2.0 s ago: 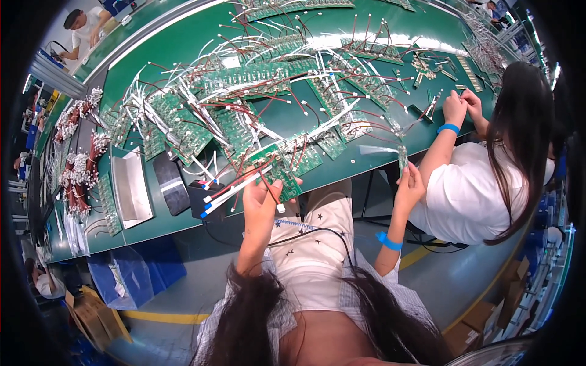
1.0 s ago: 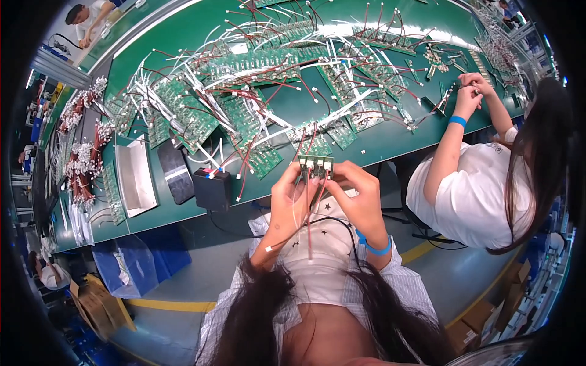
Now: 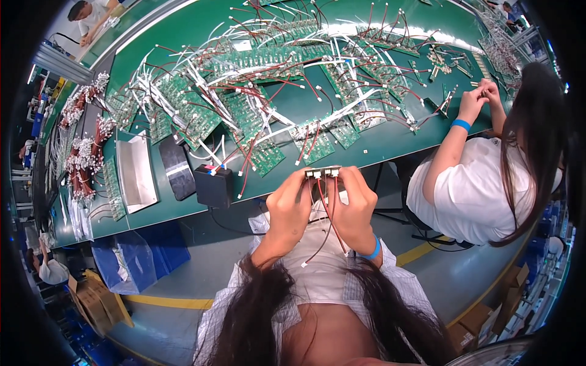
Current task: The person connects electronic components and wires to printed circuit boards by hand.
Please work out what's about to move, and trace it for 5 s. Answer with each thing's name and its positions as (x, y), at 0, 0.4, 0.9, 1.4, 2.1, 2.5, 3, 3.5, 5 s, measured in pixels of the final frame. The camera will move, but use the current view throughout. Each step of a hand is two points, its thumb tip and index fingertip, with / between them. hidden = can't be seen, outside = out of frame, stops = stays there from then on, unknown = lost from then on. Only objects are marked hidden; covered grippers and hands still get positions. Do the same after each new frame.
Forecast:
wide green circuit board with red wires and white ribbon cables: (322, 173) (323, 169) (328, 166) (328, 167) (331, 173) (330, 170) (339, 170) (282, 110) (295, 111)
narrow green circuit board with blue-tipped ribbon cable and red wire: (407, 117) (407, 117) (407, 117) (407, 117) (407, 117) (407, 117) (407, 117) (407, 117) (419, 119)
left hand: (308, 182)/(309, 172) (317, 185)/(315, 175) (319, 179)/(320, 170) (314, 175)/(313, 163) (320, 181)/(317, 167) (322, 185)/(315, 173) (326, 188)/(328, 176) (275, 127)/(270, 116) (336, 160)/(346, 151)
right hand: (333, 179)/(336, 169) (334, 179)/(335, 166) (337, 175)/(337, 166) (343, 173)/(344, 163) (341, 177)/(343, 166) (338, 177)/(341, 167) (345, 180)/(344, 165) (343, 184)/(336, 174) (413, 139)/(419, 137)

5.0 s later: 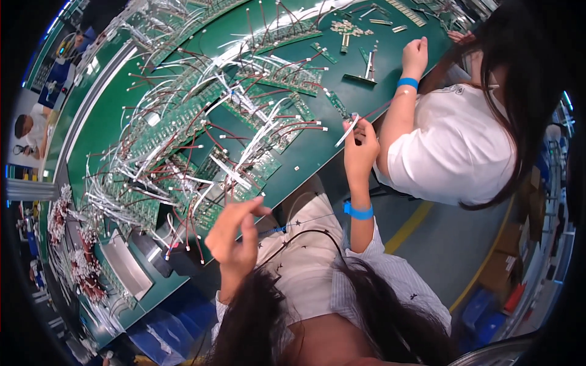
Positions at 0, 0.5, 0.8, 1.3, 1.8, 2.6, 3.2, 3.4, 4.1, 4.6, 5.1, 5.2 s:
narrow green circuit board with blue-tipped ribbon cable and red wire: (339, 105) (274, 196) (245, 204) (245, 208) (240, 212) (231, 209) (227, 207) (225, 196) (242, 228) (250, 236) (221, 246) (213, 236)
narrow green circuit board with white socket: hidden hidden hidden hidden hidden (308, 135) (266, 199) (254, 181) (269, 206) (274, 230) (247, 219) (245, 217)
left hand: (248, 210)/(253, 198) (285, 201)/(280, 173) (246, 205)/(251, 183) (244, 208)/(255, 192) (249, 214)/(262, 203) (239, 204)/(265, 209) (251, 189)/(262, 190) (244, 176)/(249, 181) (271, 206)/(267, 213) (279, 219)/(263, 221) (247, 218)/(242, 228) (240, 211)/(244, 220)
right hand: (346, 126)/(353, 120) (296, 209)/(299, 190) (329, 163)/(319, 159) (349, 63)/(352, 60) (343, 51)/(352, 50) (312, 144)/(319, 95) (299, 196)/(296, 184) (284, 219)/(279, 204) (289, 198)/(281, 191) (274, 218)/(274, 213) (302, 158)/(304, 156) (300, 150)/(300, 149)

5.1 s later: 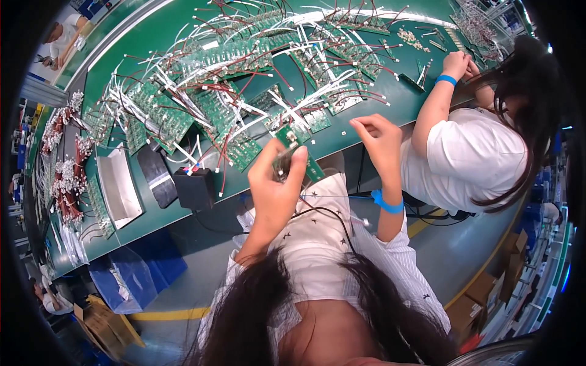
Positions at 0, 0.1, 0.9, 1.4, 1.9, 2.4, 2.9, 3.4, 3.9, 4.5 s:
narrow green circuit board with blue-tipped ribbon cable and red wire: (282, 166) (276, 152) (281, 135) (302, 150) (335, 179) (340, 174) (333, 146) hidden hidden hidden
narrow green circuit board with white socket: (301, 155) (300, 152) (307, 141) (323, 141) (318, 152) (313, 149) (299, 126) (289, 128) (292, 134) (301, 136)
left hand: (303, 153)/(293, 163) (299, 144)/(296, 156) (302, 133)/(309, 138) (321, 144)/(325, 148) (316, 140)/(322, 144) (308, 135)/(319, 141) (300, 125)/(302, 103) (297, 131)/(265, 93) (286, 133)/(275, 102) (294, 140)/(282, 101)
right hand: (355, 124)/(356, 123) (352, 119)/(351, 118) (334, 174)/(328, 164) (337, 222)/(335, 210) (356, 150)/(341, 145) (391, 134)/(364, 127) (354, 154)/(339, 157) (325, 156)/(314, 162) (329, 157)/(319, 165) (332, 155)/(325, 163)

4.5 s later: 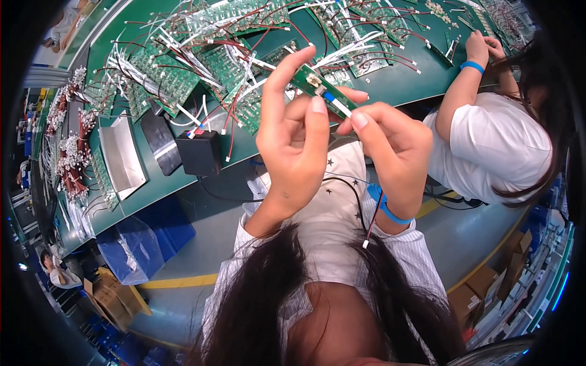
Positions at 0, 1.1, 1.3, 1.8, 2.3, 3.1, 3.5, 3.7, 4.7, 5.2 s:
narrow green circuit board with white socket: (325, 92) (314, 88) (315, 89) (332, 113) (345, 120) (331, 99) (334, 102) stops
left hand: (316, 97)/(302, 51) (313, 93)/(308, 40) (319, 93)/(313, 41) (317, 101)/(326, 60) (319, 104)/(334, 70) (313, 99)/(286, 51) (323, 106)/(301, 56) (324, 106)/(301, 57) (328, 108)/(306, 57) (328, 108)/(308, 57)
right hand: (359, 119)/(351, 128) (348, 155)/(341, 158) (348, 157)/(342, 158) (368, 144)/(357, 153) (403, 140)/(383, 153) (382, 144)/(374, 154) (367, 132)/(362, 142) stops

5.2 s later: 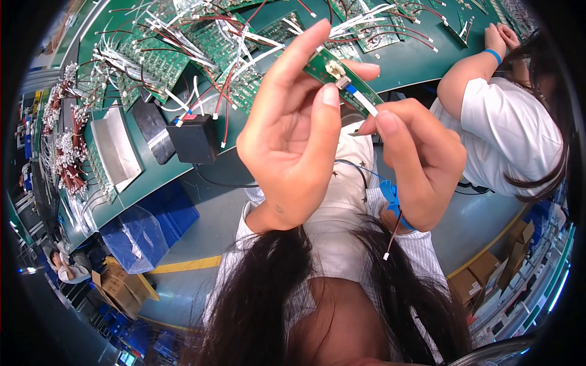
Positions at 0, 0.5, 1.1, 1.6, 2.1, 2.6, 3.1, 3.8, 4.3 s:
narrow green circuit board with blue-tipped ribbon cable and red wire: (360, 133) (363, 129) (361, 125) (375, 127) (389, 129) (405, 132) (414, 135) (439, 136) (401, 124)
narrow green circuit board with white socket: (345, 82) (343, 80) (341, 77) (343, 77) (336, 74) (355, 110) (360, 125) (304, 97) (328, 89)
left hand: (336, 87)/(309, 25) (336, 86)/(310, 24) (337, 87)/(307, 23) (328, 83)/(304, 21) (344, 85)/(306, 23) (345, 87)/(347, 38) (371, 109)/(372, 50) (264, 68)/(300, 33) (288, 78)/(298, 29)
right hand: (383, 117)/(378, 126) (381, 115)/(377, 121) (378, 112)/(376, 118) (375, 115)/(375, 121) (374, 115)/(376, 116) (417, 140)/(449, 128) (430, 135)/(451, 125) (460, 140)/(484, 137) (413, 134)/(437, 122)

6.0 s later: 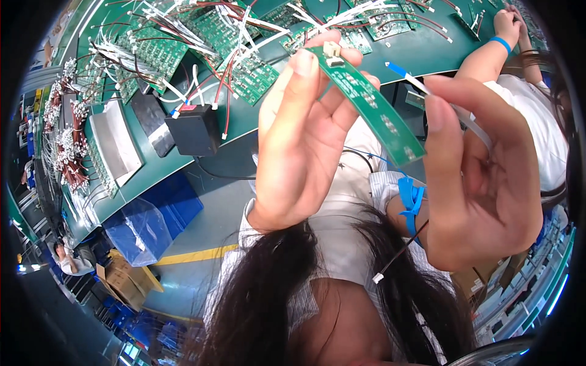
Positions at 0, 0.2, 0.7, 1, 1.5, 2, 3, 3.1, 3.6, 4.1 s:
narrow green circuit board with blue-tipped ribbon cable and red wire: (417, 99) (418, 99) (420, 99) (421, 100) (424, 100) (434, 100) (440, 101) (441, 101) (433, 98) (432, 121)
narrow green circuit board with white socket: (368, 103) (340, 91) (352, 94) (353, 98) (354, 99) (355, 101) (358, 97) (358, 96) (353, 96) (377, 101)
left hand: (279, 62)/(325, 36) (272, 82)/(263, 23) (314, 119)/(260, 30) (317, 121)/(269, 28) (320, 122)/(267, 31) (320, 128)/(269, 32) (314, 121)/(272, 29) (317, 121)/(274, 29) (310, 119)/(264, 27) (357, 111)/(299, 12)
right hand: (440, 124)/(444, 90) (462, 150)/(482, 111) (411, 134)/(428, 99) (409, 138)/(423, 97) (407, 136)/(425, 106) (400, 135)/(418, 111) unknown

